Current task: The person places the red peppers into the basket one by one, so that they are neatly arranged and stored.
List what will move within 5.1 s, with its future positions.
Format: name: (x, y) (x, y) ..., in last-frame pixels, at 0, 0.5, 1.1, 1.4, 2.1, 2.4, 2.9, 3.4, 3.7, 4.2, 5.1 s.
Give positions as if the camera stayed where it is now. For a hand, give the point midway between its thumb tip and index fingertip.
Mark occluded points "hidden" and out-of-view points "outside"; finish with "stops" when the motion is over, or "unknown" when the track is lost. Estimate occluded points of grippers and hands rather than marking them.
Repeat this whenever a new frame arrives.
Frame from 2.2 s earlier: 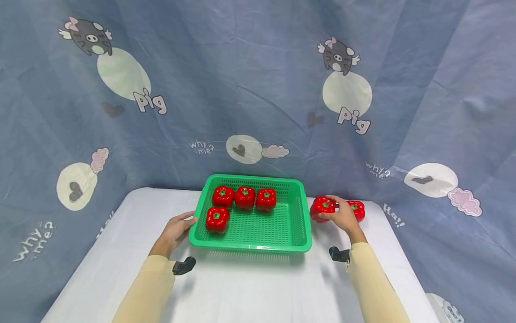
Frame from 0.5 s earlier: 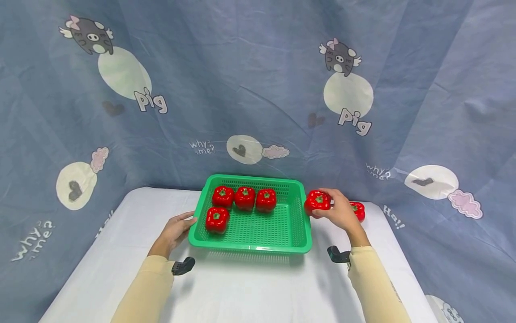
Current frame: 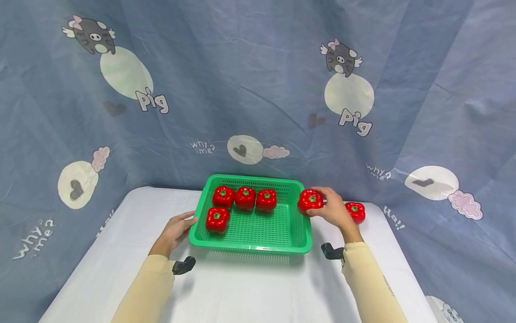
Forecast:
red bell pepper: (310, 202) (303, 200) (292, 201) (287, 202) (277, 208) (271, 210) (261, 214) (255, 215) (249, 216) (246, 215) (243, 219)
right hand: (302, 199) (296, 198) (284, 198) (278, 199) (268, 203) (263, 205) (253, 209) (246, 210) (242, 211) (237, 211) (235, 215)

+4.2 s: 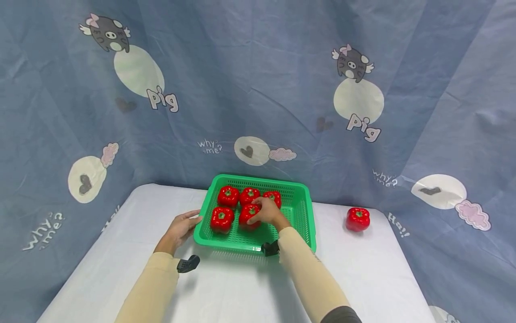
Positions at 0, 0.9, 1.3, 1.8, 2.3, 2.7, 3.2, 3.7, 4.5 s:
right hand: (242, 211) (239, 216) (239, 215) (246, 214) (264, 215) (280, 210) (289, 210) (304, 209) (337, 207)

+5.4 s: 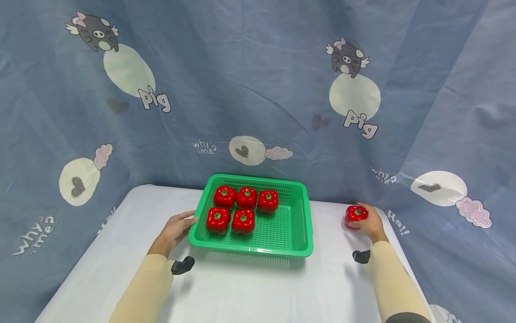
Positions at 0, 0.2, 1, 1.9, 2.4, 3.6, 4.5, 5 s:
red bell pepper: (356, 217) (356, 218) (353, 221) (343, 222) (338, 223) (332, 219) (332, 212) (322, 212)
right hand: (347, 213) (348, 214) (347, 217) (336, 216) (331, 217) (326, 213) (325, 207) (315, 206)

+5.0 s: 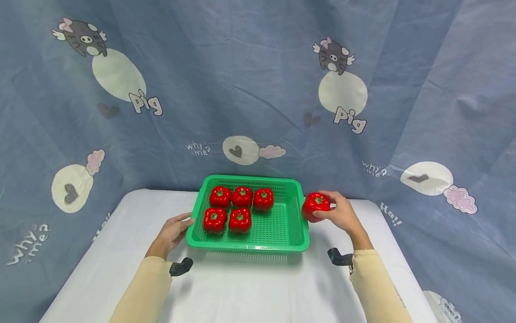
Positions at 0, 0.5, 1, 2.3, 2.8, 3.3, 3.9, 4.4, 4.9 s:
red bell pepper: (316, 207) (303, 209) (293, 209) (279, 213) (276, 214) (273, 217) (270, 221) stops
right hand: (309, 202) (295, 204) (286, 204) (271, 208) (267, 211) (264, 214) (261, 218) stops

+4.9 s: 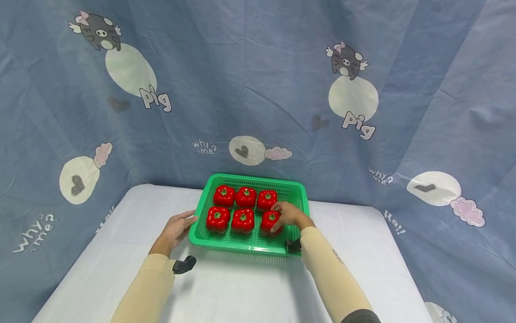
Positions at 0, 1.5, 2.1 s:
right hand: (264, 220) (272, 215) (288, 215)

